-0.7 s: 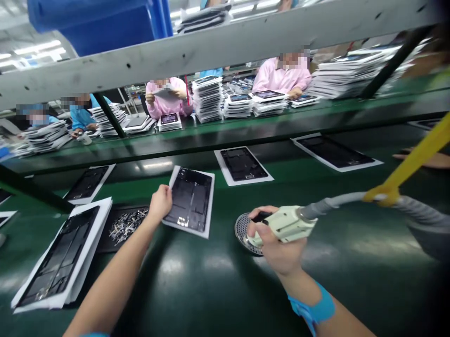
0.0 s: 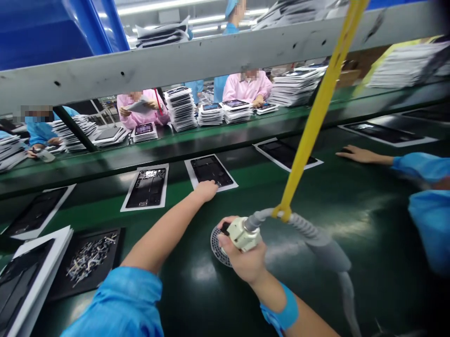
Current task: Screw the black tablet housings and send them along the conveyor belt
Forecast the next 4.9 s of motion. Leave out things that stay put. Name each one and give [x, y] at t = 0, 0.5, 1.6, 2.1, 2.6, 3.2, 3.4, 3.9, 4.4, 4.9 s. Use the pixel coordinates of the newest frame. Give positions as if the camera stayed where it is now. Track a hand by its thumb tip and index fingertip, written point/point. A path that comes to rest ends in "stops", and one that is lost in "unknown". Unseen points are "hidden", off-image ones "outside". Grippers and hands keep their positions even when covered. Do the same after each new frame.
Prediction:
pale green electric screwdriver: [243, 234] [255, 223] hidden hidden hidden [245, 223] [246, 221] [247, 222] [245, 224] [256, 231]
black tablet housing on white sheet: [211, 171] [190, 206] [178, 313] stops
left hand: [217, 194]/[215, 191] [177, 226]/[178, 230] [104, 262]/[110, 257] [100, 263]/[108, 258] [90, 263]/[92, 262] [136, 261]/[143, 261] [136, 248]/[143, 247] [153, 254]/[159, 256] [153, 268]/[160, 253] [157, 250]/[163, 247]
right hand: [219, 234]/[222, 226] [228, 220]/[233, 214] unknown

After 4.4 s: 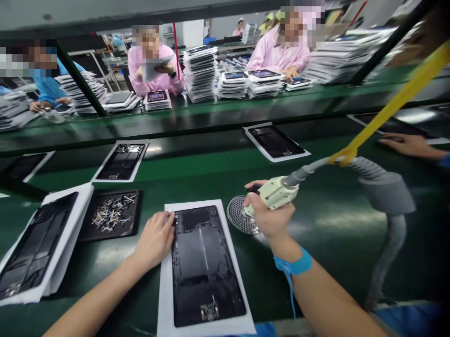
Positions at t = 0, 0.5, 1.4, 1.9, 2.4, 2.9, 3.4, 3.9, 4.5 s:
pale green electric screwdriver: [276, 194] [288, 201] [286, 206] [190, 192] [183, 194] [272, 189] [277, 192] [273, 193] [227, 242]
black tablet housing on white sheet: [205, 264] [205, 264] [205, 264] [205, 264] [205, 264] [203, 264] [201, 228] stops
left hand: [170, 228]/[176, 216] [174, 213]/[179, 211] [173, 213]/[179, 211] [173, 215]/[181, 214] [175, 215]/[180, 216] [194, 209]/[191, 203] [192, 186]/[191, 189] [192, 185]/[191, 189] [170, 227]/[166, 233]
right hand: [247, 193]/[252, 189] [259, 195]/[266, 192] [258, 201]/[265, 197] [169, 198]/[174, 190] [163, 201]/[168, 194] [244, 187]/[250, 181] [249, 190]/[258, 185] [249, 189]/[257, 184] [203, 252]/[202, 232]

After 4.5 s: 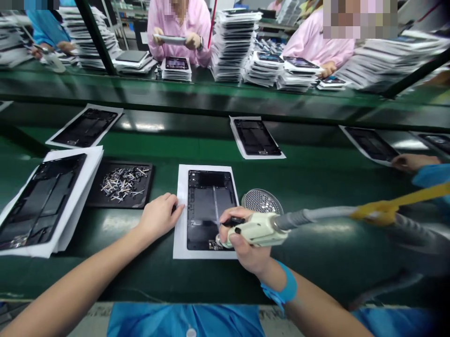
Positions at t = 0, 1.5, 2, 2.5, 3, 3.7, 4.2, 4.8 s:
pale green electric screwdriver: [257, 230] [344, 206] [334, 200] [330, 202] [333, 193] [308, 180] stops
black tablet housing on white sheet: [211, 209] [342, 91] [294, 132] [283, 141] stops
black tablet housing on white sheet: [257, 137] [257, 137] [257, 137] [253, 122] [238, 131] [211, 242] stops
left hand: [180, 205]/[174, 211] [331, 69]/[326, 75] [290, 125]/[285, 129] [235, 151]/[233, 151] [220, 154]/[221, 157] [175, 249]/[173, 253] [123, 198]/[127, 202] [121, 195]/[127, 199]
right hand: [228, 235]/[227, 216] [308, 197]/[324, 186] [313, 191]/[318, 186] [304, 193]/[309, 186] [306, 185]/[308, 181] [276, 176]/[279, 173] stops

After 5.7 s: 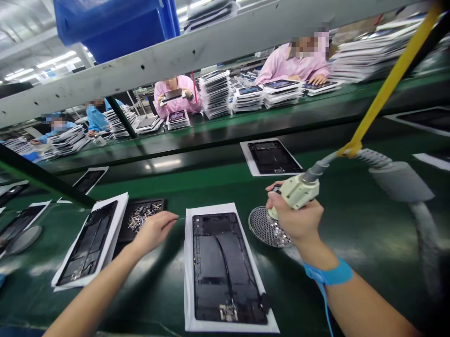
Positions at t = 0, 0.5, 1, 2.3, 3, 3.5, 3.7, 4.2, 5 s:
pale green electric screwdriver: [297, 193] [294, 194] [305, 201] [207, 198] [197, 199] [252, 157] [265, 138] [301, 185] [295, 184]
left hand: [173, 221]/[177, 220] [193, 220]/[195, 225] [194, 225]/[197, 224] [191, 221]/[199, 220] [192, 221]/[198, 222] [191, 218]/[197, 218] [190, 218]/[197, 218] [213, 213]/[207, 204] [209, 212]/[206, 211]
right hand: [267, 192]/[270, 189] [265, 194]/[270, 192] [274, 200]/[280, 195] [188, 202]/[192, 197] [181, 205]/[185, 199] [232, 162]/[239, 157] [239, 148]/[246, 144] [274, 185]/[281, 181] [270, 184]/[278, 179]

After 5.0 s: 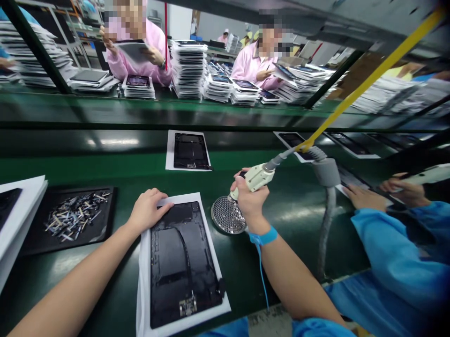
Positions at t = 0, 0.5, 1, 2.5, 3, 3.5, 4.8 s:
pale green electric screwdriver: [256, 178] [259, 201] [208, 245] [257, 209] [258, 205] [259, 202] [259, 198]
black tablet housing on white sheet: [183, 261] [182, 242] [176, 227] [124, 140] [56, 155] stops
black tablet housing on white sheet: [7, 206] [7, 206] [7, 206] [7, 206] outside outside hidden
left hand: [171, 203]/[167, 201] [173, 194]/[171, 196] [174, 184]/[172, 186] [92, 144]/[90, 143] unknown
right hand: [235, 177]/[241, 172] [234, 198]/[237, 190] [187, 255]/[188, 233] [229, 207]/[232, 199] unknown

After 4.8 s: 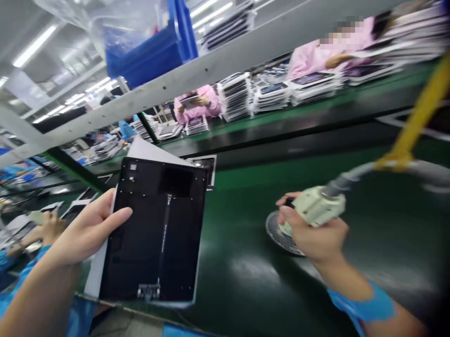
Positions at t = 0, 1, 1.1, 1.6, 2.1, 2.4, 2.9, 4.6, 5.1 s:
pale green electric screwdriver: [316, 207] [312, 203] [312, 202] [315, 202] [313, 202] [313, 201] [325, 212] [222, 202] [251, 196]
black tablet housing on white sheet: [156, 232] [241, 275] stops
left hand: [132, 208]/[133, 199] [165, 223]/[169, 227] [166, 224]/[168, 229] [199, 221]/[202, 223] [206, 228]/[209, 228] [213, 228]/[217, 226] [217, 220]/[217, 223] [219, 221]/[221, 225] [217, 218]/[221, 216]
right hand: [276, 205]/[283, 198] [280, 203]/[286, 198] [280, 202]/[286, 198] [281, 202]/[286, 198] [281, 204]/[287, 198] [282, 202]/[287, 197] [288, 210]/[297, 204] [207, 207]/[213, 199] [228, 200]/[234, 193]

